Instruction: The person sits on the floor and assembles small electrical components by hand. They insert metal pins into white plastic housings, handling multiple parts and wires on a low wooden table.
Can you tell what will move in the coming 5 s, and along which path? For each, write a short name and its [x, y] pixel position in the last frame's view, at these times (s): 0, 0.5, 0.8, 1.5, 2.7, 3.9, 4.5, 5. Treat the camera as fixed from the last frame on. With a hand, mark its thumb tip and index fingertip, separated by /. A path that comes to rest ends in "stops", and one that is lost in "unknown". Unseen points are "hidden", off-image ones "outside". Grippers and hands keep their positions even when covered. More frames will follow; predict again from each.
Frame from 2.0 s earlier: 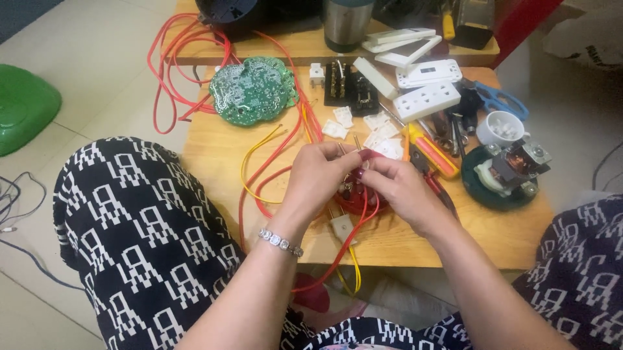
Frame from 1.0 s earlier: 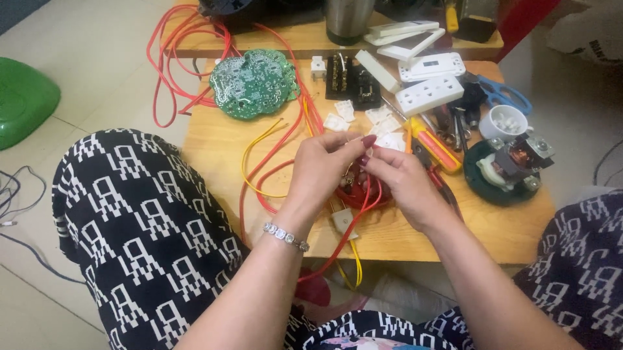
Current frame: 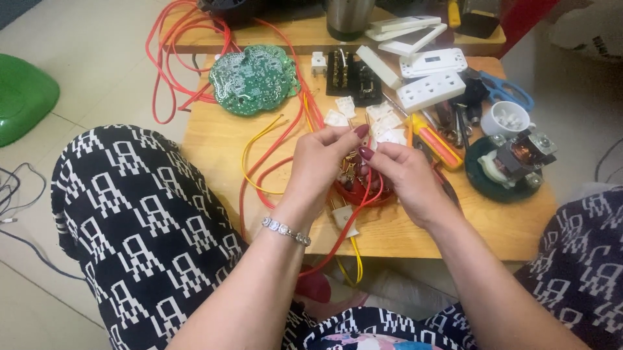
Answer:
white two-pin plug body with red cord: [361, 143] [357, 141] [362, 134] [361, 138] [323, 128] [333, 134] stops
white plastic plug cover half: [392, 137] [392, 137] [392, 137] [392, 137] [392, 137] [392, 137] [394, 142] [407, 131]
left hand: [361, 135]/[358, 136] [348, 133]/[348, 130] [362, 124]/[360, 130] [364, 141]/[365, 142] [335, 141]/[325, 129] [346, 148]/[335, 134] stops
right hand: [365, 153]/[366, 164] [360, 155]/[359, 168] [369, 150]/[366, 160] [363, 155]/[359, 158] [402, 153]/[405, 148] [402, 153]/[400, 134] [401, 157]/[391, 139] [410, 152]/[407, 148]

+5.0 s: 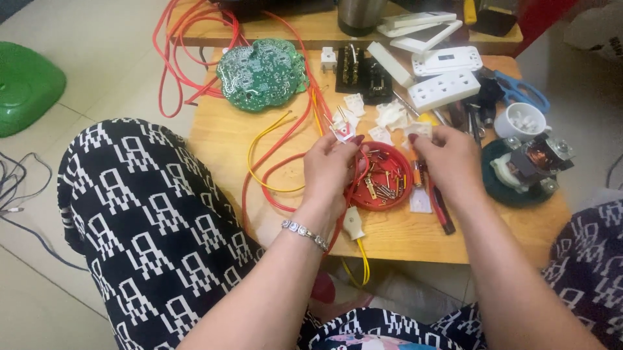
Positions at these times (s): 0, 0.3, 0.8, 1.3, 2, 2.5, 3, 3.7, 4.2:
white two-pin plug body with red cord: [343, 130] [342, 130] [350, 128] [372, 133] [363, 130] [377, 130] [383, 127] [394, 126] [401, 129]
white plastic plug cover half: [419, 130] [417, 135] [415, 123] [393, 132] [379, 129] [382, 128] [385, 126] [398, 122] [405, 125]
left hand: [353, 147]/[341, 134] [354, 146]/[341, 133] [359, 143]/[346, 126] [375, 152]/[366, 125] [365, 152]/[358, 125] [382, 154]/[371, 123] [388, 163]/[377, 122] [385, 153]/[371, 95] [391, 155]/[389, 95]
right hand: [420, 151]/[417, 148] [418, 141]/[419, 135] [412, 137]/[424, 134] [401, 145]/[408, 126] [375, 150]/[389, 119] [375, 147]/[392, 118] [380, 146]/[394, 117] [379, 134]/[393, 117] [392, 135]/[403, 121]

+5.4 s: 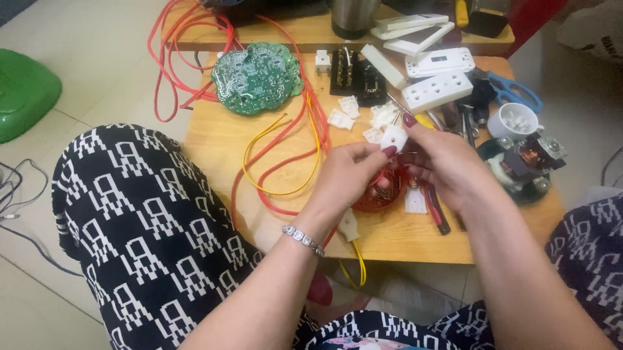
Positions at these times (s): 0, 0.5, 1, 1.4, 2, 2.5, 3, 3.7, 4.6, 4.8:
white two-pin plug body with red cord: [393, 139] [386, 137] [383, 126] [379, 127] [390, 131] [388, 130] [414, 119] [390, 136] [377, 142] [377, 143]
white plastic plug cover half: [393, 138] [386, 136] [383, 125] [379, 126] [390, 130] [388, 129] [417, 118] [390, 136] [378, 141] [377, 142]
left hand: [385, 159]/[385, 157] [378, 154]/[381, 150] [379, 145]/[373, 136] [375, 148]/[370, 139] [379, 147]/[383, 120] [380, 147]/[373, 117] [371, 137]/[375, 156] [359, 169]/[363, 144] [372, 159]/[367, 148] [371, 159]/[370, 148]
right hand: [403, 120]/[401, 139] [399, 123]/[398, 141] [405, 131]/[397, 139] [415, 112]/[397, 127] [406, 123]/[399, 123] [403, 125]/[397, 116] [432, 123]/[424, 117] [403, 133]/[401, 124] [386, 141]/[382, 129] [385, 140]/[383, 127]

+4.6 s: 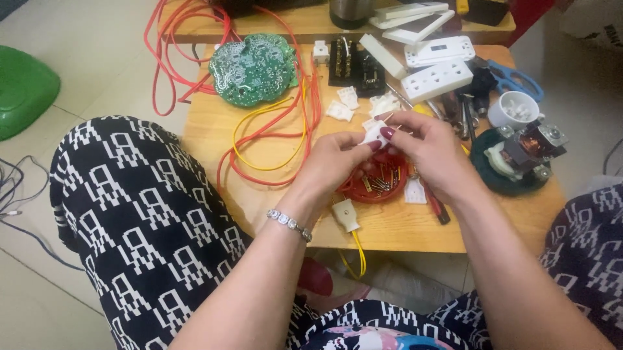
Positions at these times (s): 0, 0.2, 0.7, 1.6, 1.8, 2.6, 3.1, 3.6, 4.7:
white two-pin plug body with red cord: [377, 135] [377, 136] [353, 125] [351, 129] [353, 128] [354, 128] [356, 128] stops
white plastic plug cover half: [377, 134] [377, 135] [353, 124] [351, 128] [353, 127] [354, 127] [356, 127] stops
left hand: [371, 153]/[366, 142] [371, 153]/[370, 142] [351, 138]/[351, 135] [353, 137]/[351, 140] [352, 142]/[352, 140] stops
right hand: [385, 134]/[382, 122] [384, 133]/[382, 120] [403, 148]/[395, 137] [399, 191]/[390, 195] [398, 183]/[388, 182] [385, 183]/[390, 186] [402, 195]/[406, 203] [388, 180]/[385, 178] [389, 185]/[386, 183]

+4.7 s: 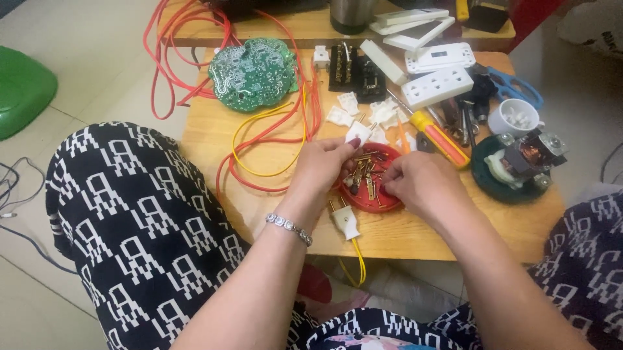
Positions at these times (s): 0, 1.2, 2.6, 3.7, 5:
right hand: [388, 188]/[385, 187] [401, 195]/[400, 195] [402, 189]/[403, 190] [411, 153]/[403, 147] [406, 188]/[414, 190]

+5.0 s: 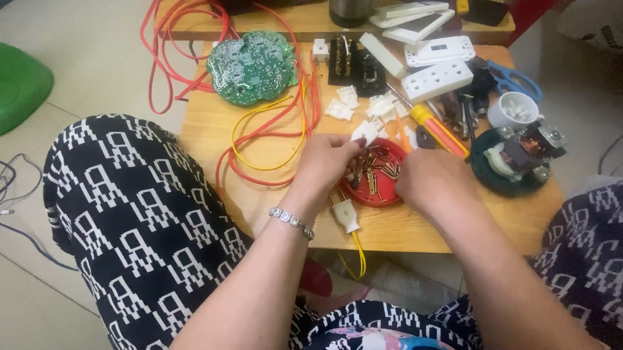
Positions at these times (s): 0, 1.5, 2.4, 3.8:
left hand: [359, 149]/[361, 146] [360, 147]/[361, 146] [363, 144]/[365, 160] [361, 149]/[359, 149]
right hand: [405, 182]/[413, 184] [398, 176]/[400, 180] [420, 182]/[414, 187] [402, 183]/[394, 181]

